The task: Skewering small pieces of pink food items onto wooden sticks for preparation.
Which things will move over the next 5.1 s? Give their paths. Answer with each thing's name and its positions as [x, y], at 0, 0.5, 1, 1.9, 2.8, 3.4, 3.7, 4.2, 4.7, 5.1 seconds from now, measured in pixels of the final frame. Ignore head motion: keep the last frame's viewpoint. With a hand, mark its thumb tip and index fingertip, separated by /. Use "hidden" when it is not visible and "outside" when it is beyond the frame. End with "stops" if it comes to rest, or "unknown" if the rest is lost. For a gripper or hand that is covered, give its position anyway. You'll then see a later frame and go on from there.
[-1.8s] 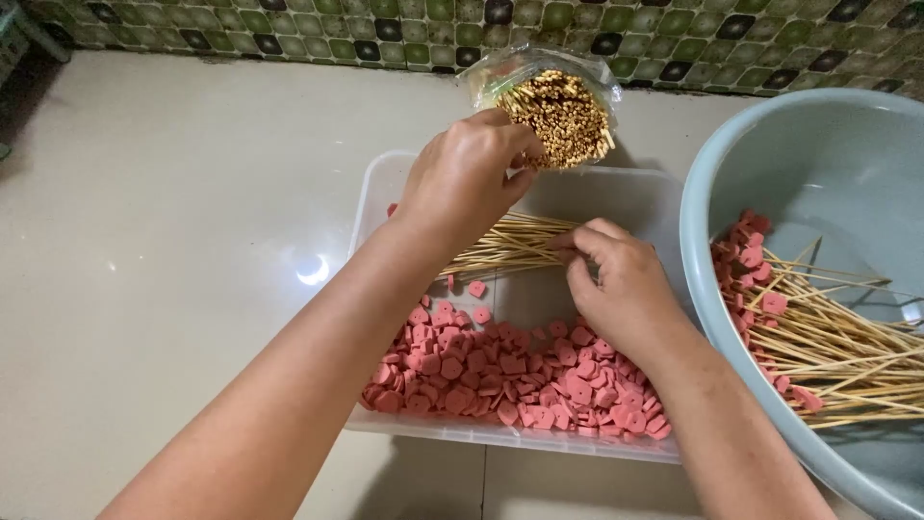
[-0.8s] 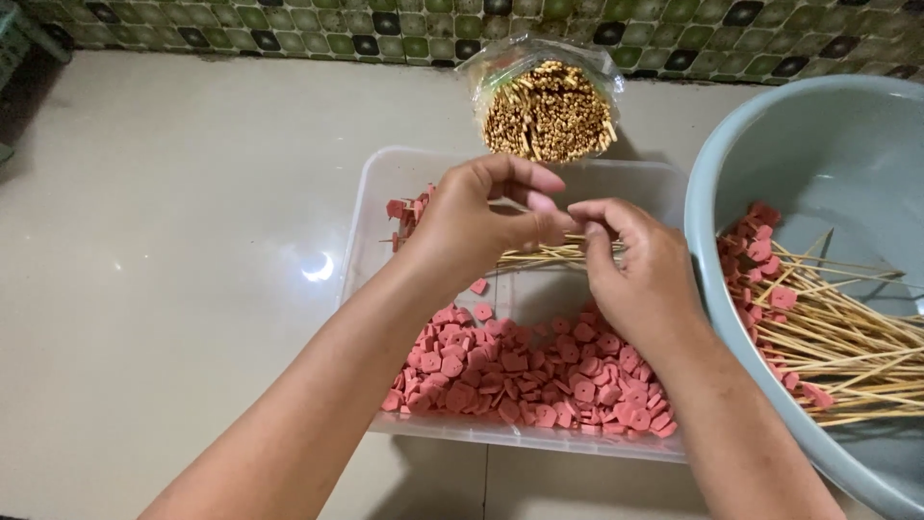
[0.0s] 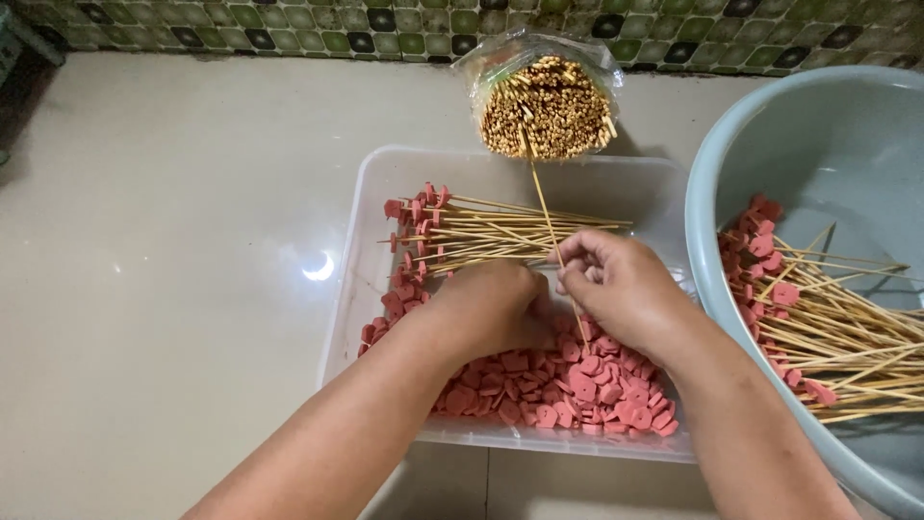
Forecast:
wooden skewer: [556, 246] [564, 237] [563, 238] [557, 228] [539, 222] stops
left hand: [552, 349]/[536, 327] [549, 345]/[534, 327] [549, 383]/[540, 354] [550, 305]/[564, 307] [461, 165]/[447, 144] [468, 166]/[449, 145] [470, 169]/[455, 146] [498, 173]/[469, 149] [484, 176]/[475, 159] [481, 178]/[476, 158]
right hand: [571, 280]/[551, 264] [575, 266]/[556, 241] [582, 258]/[555, 257] [572, 243]/[553, 235] [575, 248]/[536, 227] stops

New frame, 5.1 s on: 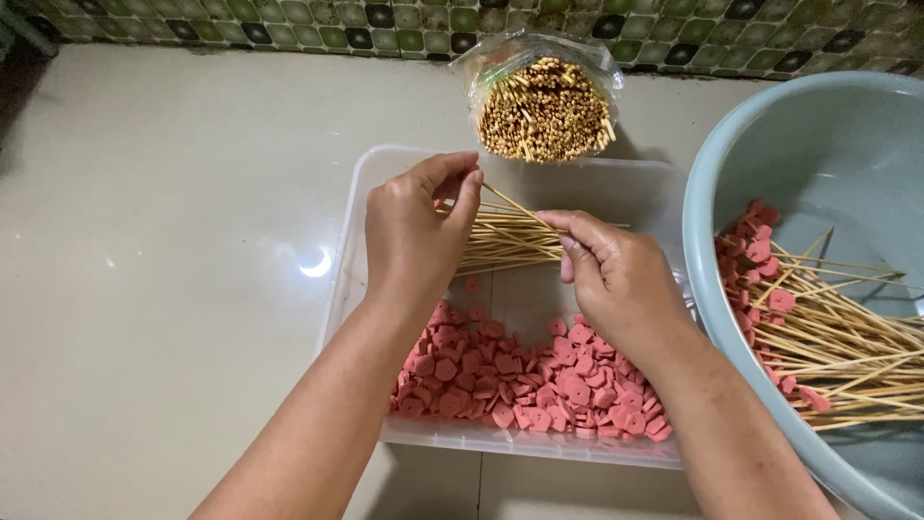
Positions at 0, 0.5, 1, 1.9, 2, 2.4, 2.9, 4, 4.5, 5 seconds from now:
wooden skewer: [540, 220] [541, 219] [540, 219] [530, 247] hidden hidden hidden hidden hidden hidden
left hand: [477, 178]/[473, 157] [477, 181]/[475, 159] [472, 178]/[468, 149] [519, 248]/[524, 240] [499, 249]/[513, 242] [465, 247]/[486, 230] [481, 235]/[490, 220] [517, 152]/[504, 110] [510, 136]/[511, 146] [527, 155]/[518, 154]
right hand: [572, 244]/[537, 224] [574, 241]/[537, 220] [572, 241]/[537, 221] [554, 250]/[526, 245] [557, 250]/[531, 243] [558, 247]/[546, 225] [561, 251]/[544, 233] [565, 252]/[551, 238] [566, 251]/[547, 241] [566, 255]/[562, 266]

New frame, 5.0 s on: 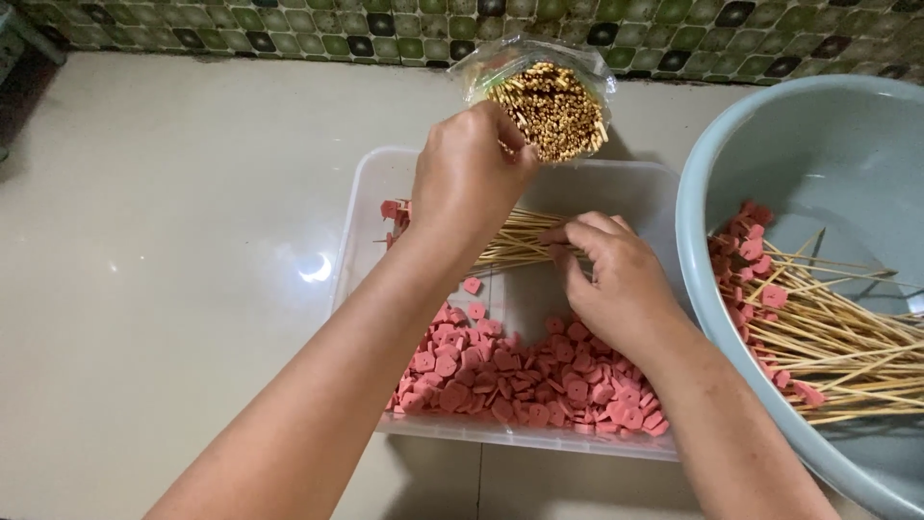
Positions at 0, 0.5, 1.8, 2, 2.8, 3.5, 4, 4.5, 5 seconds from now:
wooden skewer: hidden [520, 144] [568, 227] [558, 227] [531, 226] [522, 229] [521, 231] [521, 227] [549, 220]
left hand: [524, 155]/[515, 154] [525, 155]/[520, 191] [563, 359]/[550, 322] [539, 360]/[534, 331] [561, 378]/[539, 348] [546, 370]/[525, 348] [530, 353]/[525, 341] [540, 317]/[534, 315] [512, 234]/[520, 214]
right hand: [563, 253]/[559, 264] [558, 252]/[552, 247] [575, 262]/[559, 253] [559, 255]/[544, 255] [551, 254]/[539, 257] [547, 257]/[534, 260] [548, 260]/[536, 261] [550, 256]/[538, 258] [563, 247]/[539, 221]

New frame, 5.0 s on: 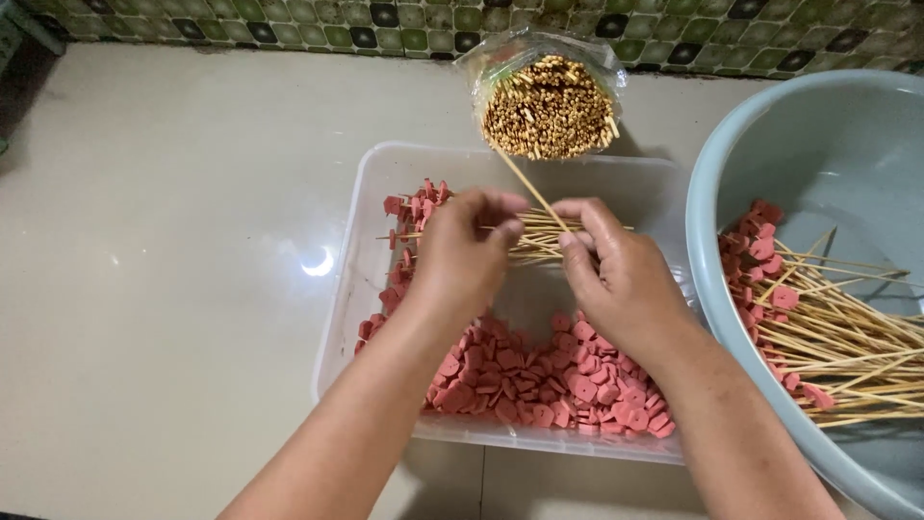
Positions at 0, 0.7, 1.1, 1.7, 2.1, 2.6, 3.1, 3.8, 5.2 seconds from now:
wooden skewer: [556, 218] [524, 226] [523, 229] [529, 234] [533, 239] [539, 238] [534, 232] [537, 234] hidden
left hand: [518, 232]/[526, 212] [453, 165]/[445, 159] [439, 164]/[425, 155] [450, 175]/[421, 162] [454, 176]/[423, 164] [460, 181]/[428, 168] [446, 166]/[433, 169] [453, 184]/[433, 174] [442, 274]/[445, 280]
right hand: [570, 247]/[546, 220] [549, 249]/[510, 221] [546, 254]/[513, 228] [549, 255]/[520, 231] [554, 251]/[523, 225] [558, 260]/[523, 237] [558, 261]/[523, 236] [568, 256]/[529, 233] [567, 254]/[546, 246]

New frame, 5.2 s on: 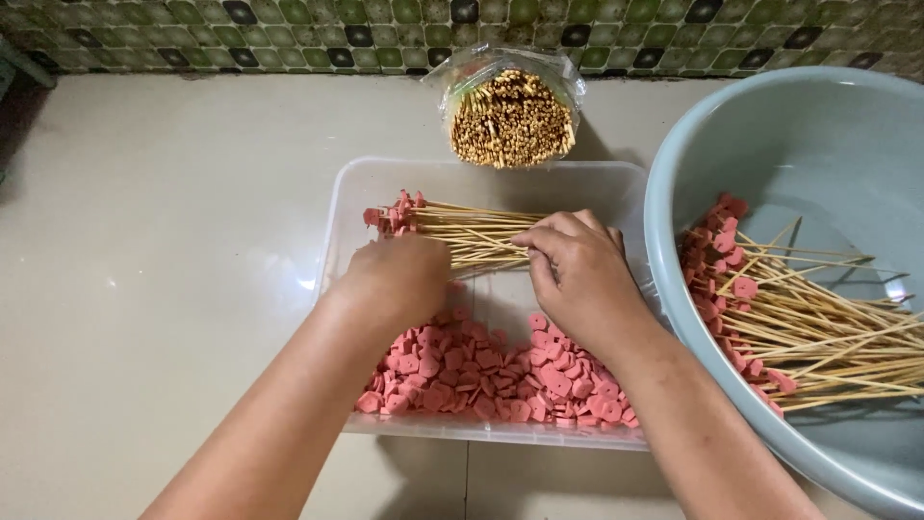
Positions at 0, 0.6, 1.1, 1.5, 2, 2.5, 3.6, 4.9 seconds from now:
left hand: [421, 281]/[425, 286] [434, 289]/[448, 292] [453, 300]/[459, 294] [462, 312]/[461, 302] [476, 334]/[473, 323] [489, 188]/[499, 191] [551, 273]/[539, 294] [508, 298]/[533, 289]
right hand: [535, 256]/[515, 249] [533, 259]/[511, 253] [531, 261]/[511, 258] [526, 262]/[506, 260] [527, 269]/[504, 273] [536, 262]/[515, 271] [554, 217]/[530, 198] [558, 220]/[515, 216]

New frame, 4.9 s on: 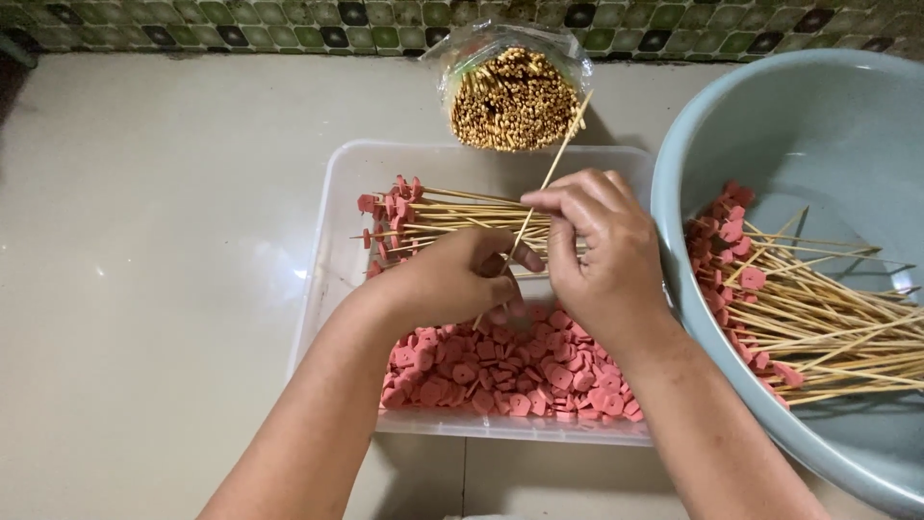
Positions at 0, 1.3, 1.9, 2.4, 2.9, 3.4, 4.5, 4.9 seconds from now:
wooden skewer: [534, 207] [465, 289] [494, 206] [502, 206] [503, 205] [495, 198] [491, 215] [492, 217]
pink food slice: hidden hidden hidden hidden hidden [443, 155] [409, 141] [416, 147]
left hand: [509, 289]/[534, 281] [493, 370]/[498, 344] [501, 361]/[501, 346] [502, 370]/[524, 337] [523, 364]/[543, 347] [438, 155]/[440, 148] [409, 137]/[391, 137] [416, 156]/[411, 145]
right hand: [561, 208]/[517, 203] [513, 274]/[455, 246] [509, 233]/[490, 213] [512, 231]/[494, 219] [513, 230]/[495, 220] [528, 247]/[495, 186] [525, 258]/[487, 201] [529, 260]/[488, 206]

